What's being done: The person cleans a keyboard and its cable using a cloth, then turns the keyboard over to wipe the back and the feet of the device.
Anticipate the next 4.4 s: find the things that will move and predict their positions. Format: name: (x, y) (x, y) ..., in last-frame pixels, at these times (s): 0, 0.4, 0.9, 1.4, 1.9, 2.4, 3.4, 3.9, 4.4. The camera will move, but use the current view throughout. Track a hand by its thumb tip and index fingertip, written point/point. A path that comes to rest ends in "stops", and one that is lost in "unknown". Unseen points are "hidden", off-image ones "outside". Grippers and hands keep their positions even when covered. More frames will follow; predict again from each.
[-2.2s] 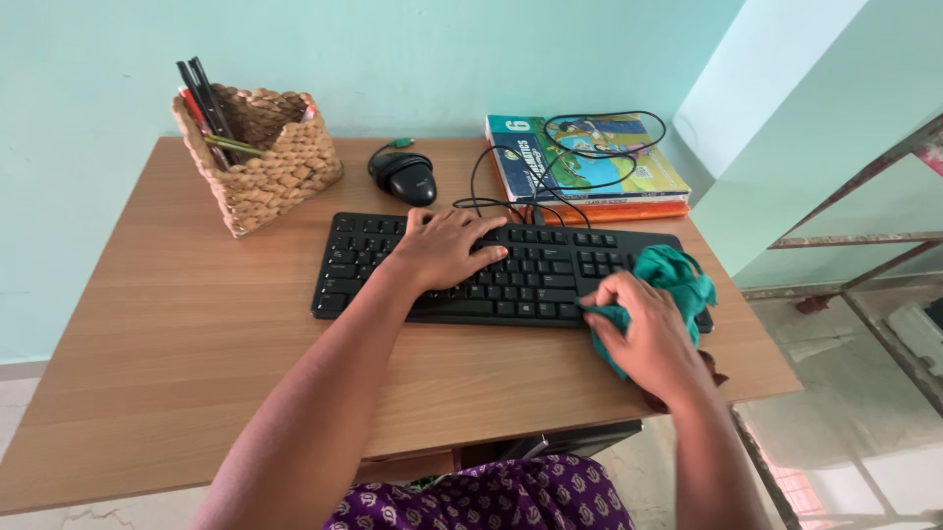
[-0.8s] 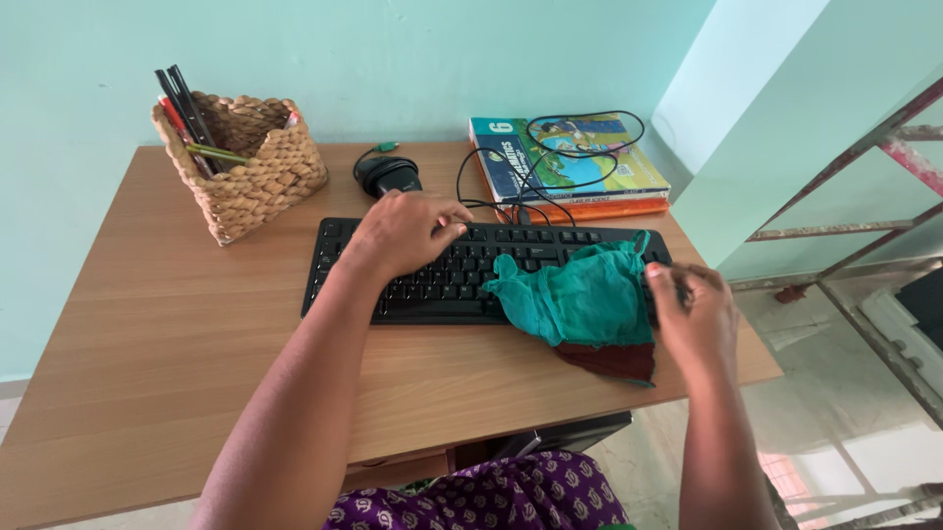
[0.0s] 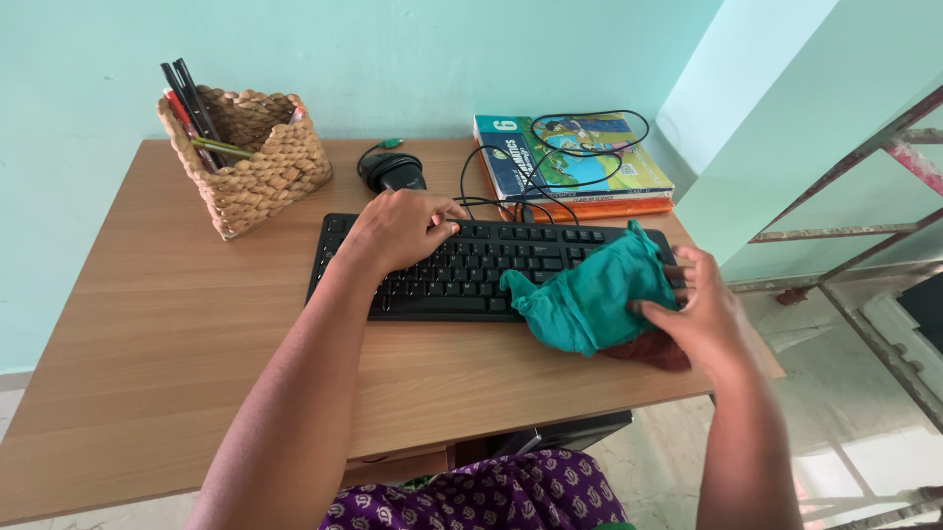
teal and maroon cloth: (597, 299) (608, 295) (712, 261) (665, 273) (669, 287) (675, 295) (684, 282) (726, 307) (722, 314)
left hand: (454, 228)/(461, 216) (452, 229)/(460, 216) (451, 229)/(458, 214) (451, 234)/(454, 215) (471, 256)/(462, 219) stops
right hand: (633, 304)/(678, 250) (672, 261)/(679, 287) (846, 197)/(842, 192) (560, 254)/(570, 244) (561, 303)/(578, 277) (562, 264)/(576, 261) (571, 253)/(585, 251) (644, 224)/(647, 242) (666, 239)/(667, 242)

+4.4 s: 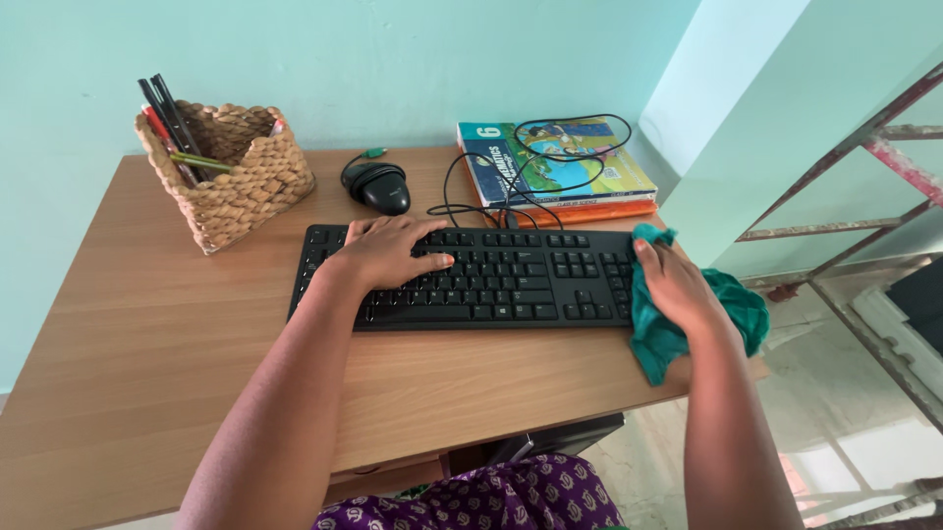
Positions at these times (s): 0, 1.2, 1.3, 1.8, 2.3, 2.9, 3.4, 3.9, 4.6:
teal and maroon cloth: (700, 312) (704, 372) (706, 365) (686, 346) (690, 354) (686, 355) (775, 325) (721, 276) (686, 325)
right hand: (642, 240)/(645, 242) (602, 335)/(628, 317) (602, 315)/(627, 300) (600, 265)/(619, 246) (570, 309)/(593, 288) (559, 317)/(583, 296) (821, 297)/(900, 262) (743, 249)/(737, 220) (603, 324)/(608, 308)

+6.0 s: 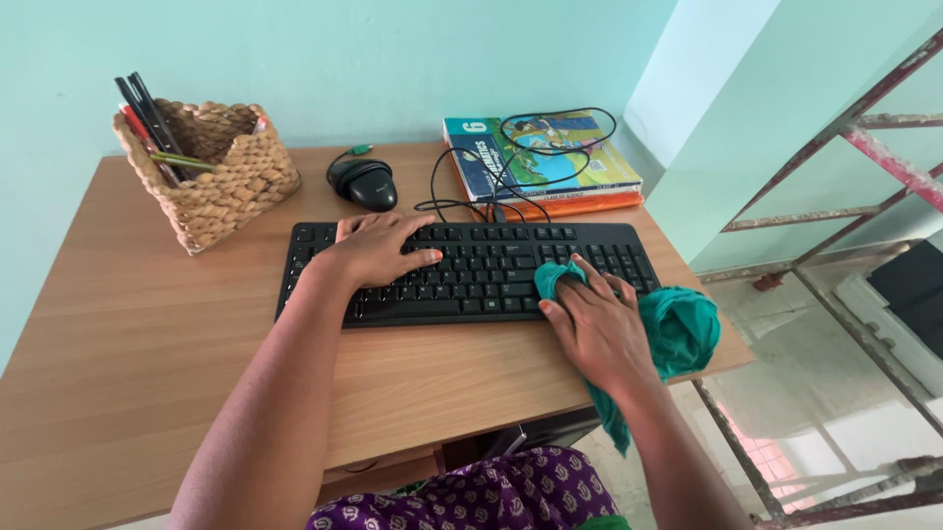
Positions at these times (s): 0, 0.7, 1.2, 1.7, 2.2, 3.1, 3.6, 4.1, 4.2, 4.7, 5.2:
teal and maroon cloth: (660, 331) (660, 327) (642, 316) (605, 285) (573, 291) (538, 262) (485, 277) (502, 285) (499, 287) (468, 252) (489, 278)
left hand: (440, 256)/(430, 218) (428, 228)/(410, 227) (417, 231)/(411, 232) (400, 228)/(402, 231) (387, 227)/(386, 226) (354, 226)/(355, 226) (352, 220)/(357, 224) (355, 226)/(355, 224) (349, 214)/(355, 215) (304, 179)/(329, 197) (311, 177)/(331, 183)
right hand: (545, 303)/(556, 287) (554, 317)/(564, 305) (527, 270)/(537, 265) (493, 239)/(499, 241) (525, 230)/(521, 212) (402, 230)/(388, 227) (401, 190)/(386, 173) (434, 250)/(405, 250) (426, 250)/(395, 250) (331, 287)/(307, 245) (413, 204)/(392, 191)

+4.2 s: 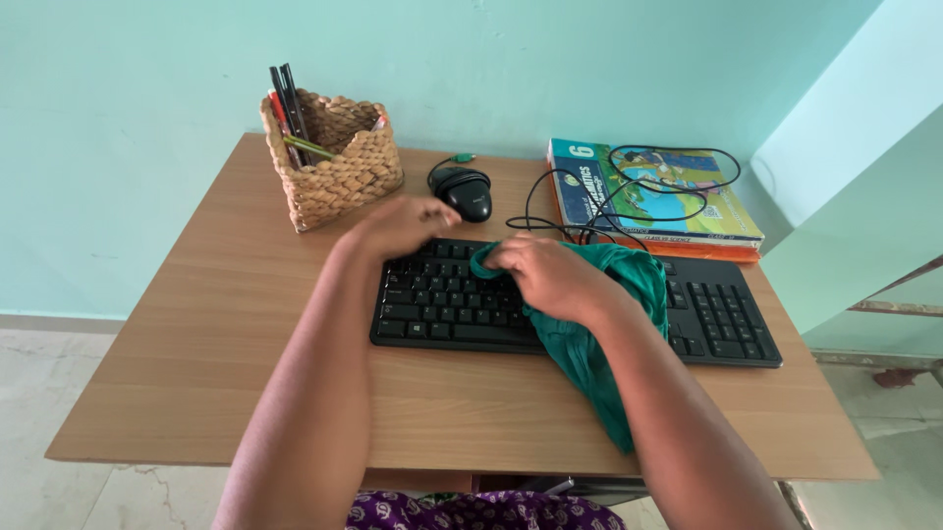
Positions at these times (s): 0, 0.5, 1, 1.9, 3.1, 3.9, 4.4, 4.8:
teal and maroon cloth: (586, 324) (562, 282) (580, 314) (539, 311) (516, 305) (522, 313) (538, 326) (503, 316)
left hand: (448, 220)/(453, 221) (415, 180)/(434, 200) (422, 180)/(438, 187) (491, 268)/(464, 228) (443, 254)/(416, 228) (458, 254)/(438, 232) (477, 298)/(439, 262) (420, 280)/(393, 257)
right hand: (518, 270)/(487, 264) (421, 290)/(407, 245) (516, 224)/(498, 207) (507, 223)/(504, 226) (497, 240)/(493, 236) (511, 258)/(513, 251) (541, 201)/(542, 226) (527, 212)/(526, 227)

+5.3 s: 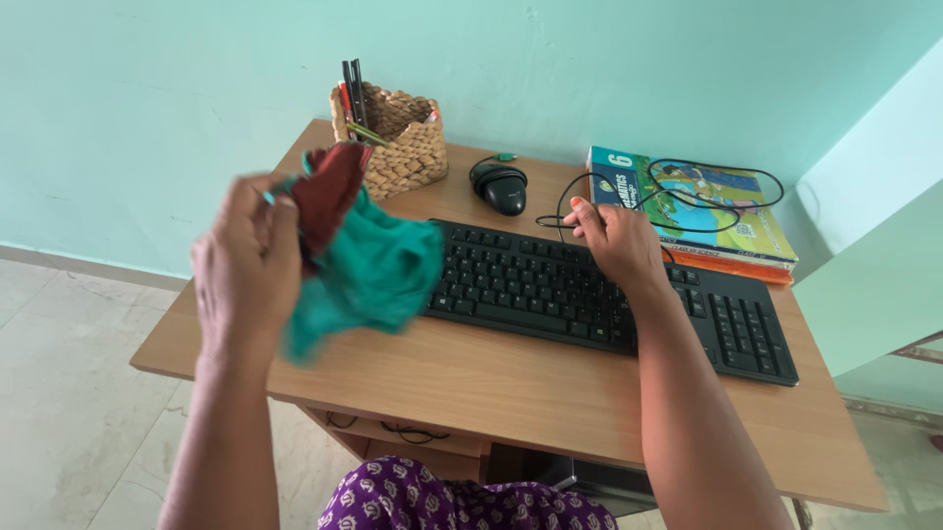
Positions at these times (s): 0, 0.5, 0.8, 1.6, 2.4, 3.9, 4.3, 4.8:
teal and maroon cloth: (357, 258) (412, 263) (423, 309) (251, 159) (413, 270) (445, 253) (422, 252) (550, 254)
black wired keyboard: (597, 299) (599, 298) (600, 298) (598, 296) (595, 295) (607, 307) (610, 309) (614, 314)
left hand: (286, 202)/(287, 184) (394, 240)/(417, 194) (374, 264)/(356, 214) (193, 95)/(181, 104) (443, 249)/(459, 216) (542, 299)/(540, 254) (522, 280)/(514, 237) (624, 325)/(642, 283)
right hand: (575, 200)/(571, 222) (569, 209)/(568, 230) (569, 210)/(567, 231) (564, 212)/(563, 233) (568, 227)/(563, 233) (607, 293)/(604, 287) (624, 292)/(616, 290) (680, 285)/(660, 292)

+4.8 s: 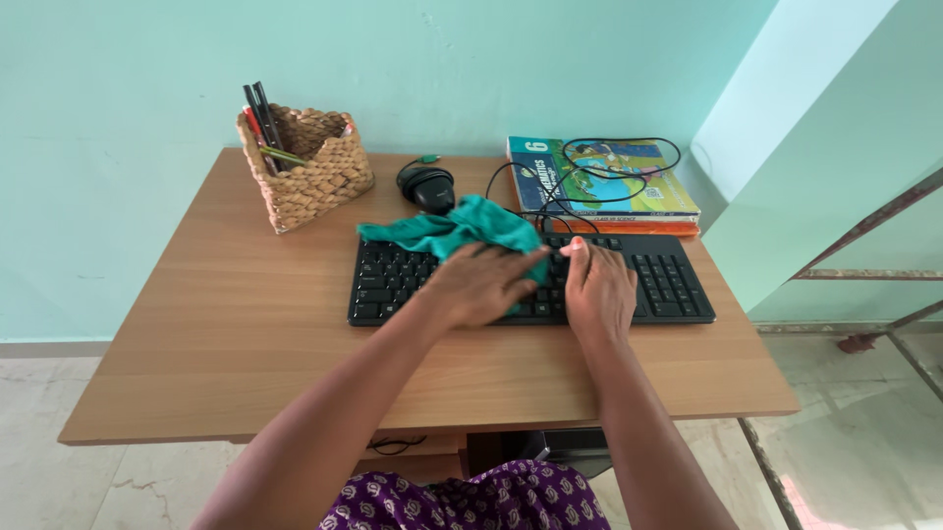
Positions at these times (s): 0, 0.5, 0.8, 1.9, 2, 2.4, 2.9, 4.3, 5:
teal and maroon cloth: (464, 236) (351, 248) (348, 265) (362, 271) (377, 271) (450, 246) (341, 245) (476, 247) (513, 250)
left hand: (537, 287)/(548, 247) (406, 279)/(386, 236) (440, 299)/(419, 251) (465, 294)/(441, 248) (509, 304)/(491, 255) (540, 271)/(548, 235) (408, 271)/(390, 227) (574, 281)/(584, 241) (594, 297)/(608, 264)
right hand: (578, 242)/(567, 252) (562, 253)/(568, 249) (562, 253)/(568, 249) (561, 284)/(569, 262) (562, 285)/(570, 262) (571, 283)/(573, 262) (569, 283)/(568, 265) (628, 270)/(622, 260) (627, 266)/(622, 258)

